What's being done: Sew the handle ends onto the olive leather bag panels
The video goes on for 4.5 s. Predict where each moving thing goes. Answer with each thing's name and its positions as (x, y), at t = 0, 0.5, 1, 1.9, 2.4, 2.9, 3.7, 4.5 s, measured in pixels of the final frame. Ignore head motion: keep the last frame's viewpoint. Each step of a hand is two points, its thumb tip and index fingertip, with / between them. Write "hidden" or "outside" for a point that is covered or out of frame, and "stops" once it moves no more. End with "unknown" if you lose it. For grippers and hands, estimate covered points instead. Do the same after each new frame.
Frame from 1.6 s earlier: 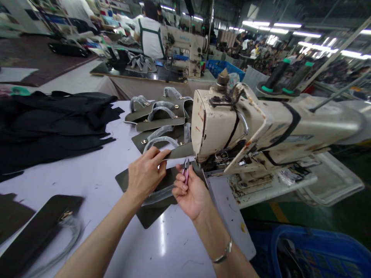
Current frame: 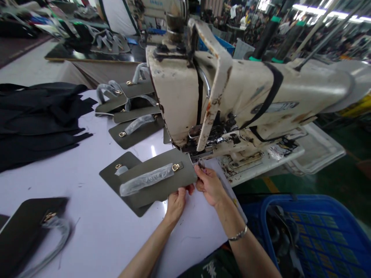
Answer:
pink thread snips: (202, 166) (206, 168) (204, 166) (207, 167) (206, 168) (208, 169) (206, 176) (206, 175)
olive leather panel with wrapped handle: (158, 179) (157, 180) (156, 180) (156, 180) (157, 179) (157, 179) (158, 179) (150, 180)
right hand: (195, 166)/(201, 178) (189, 173)/(191, 175) (190, 171)/(192, 172) (191, 170)/(194, 174) (191, 172)/(195, 177) (193, 171)/(195, 179) (192, 176)/(193, 185) (191, 176)/(193, 184)

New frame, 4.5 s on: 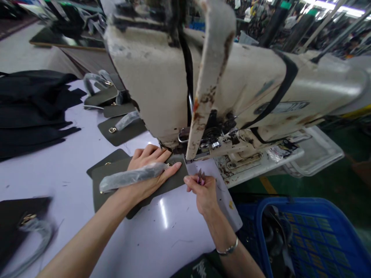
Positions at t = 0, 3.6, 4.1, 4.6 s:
pink thread snips: (201, 178) (188, 167) stops
olive leather panel with wrapped handle: (139, 182) (129, 169) (117, 183) (130, 204)
right hand: (185, 178)/(187, 187) (176, 157)/(173, 167) stops

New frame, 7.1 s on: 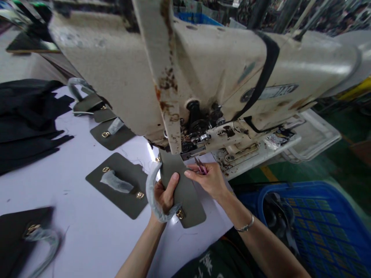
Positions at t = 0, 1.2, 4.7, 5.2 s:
pink thread snips: (201, 167) (200, 161) (190, 157) (187, 160)
olive leather panel with wrapped handle: (179, 189) (179, 182) (156, 171) (162, 172)
left hand: (179, 174)/(177, 172) (173, 157)/(178, 156) unknown
right hand: (184, 173)/(185, 169) (183, 165)/(186, 169) (174, 155)/(174, 160) (170, 160)/(175, 167)

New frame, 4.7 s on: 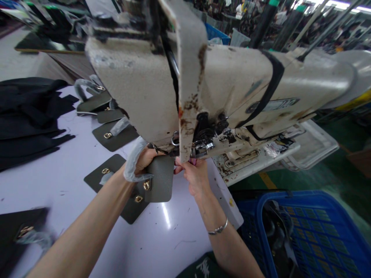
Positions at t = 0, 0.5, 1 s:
olive leather panel with wrapped handle: (158, 175) (163, 176) (168, 172)
right hand: (176, 159)/(176, 164) (172, 164)/(176, 171) (173, 164)/(176, 166)

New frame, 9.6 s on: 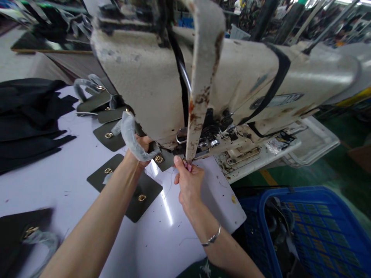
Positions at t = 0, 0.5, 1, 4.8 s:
olive leather panel with wrapped handle: (145, 144) (145, 144) (132, 147) (129, 175)

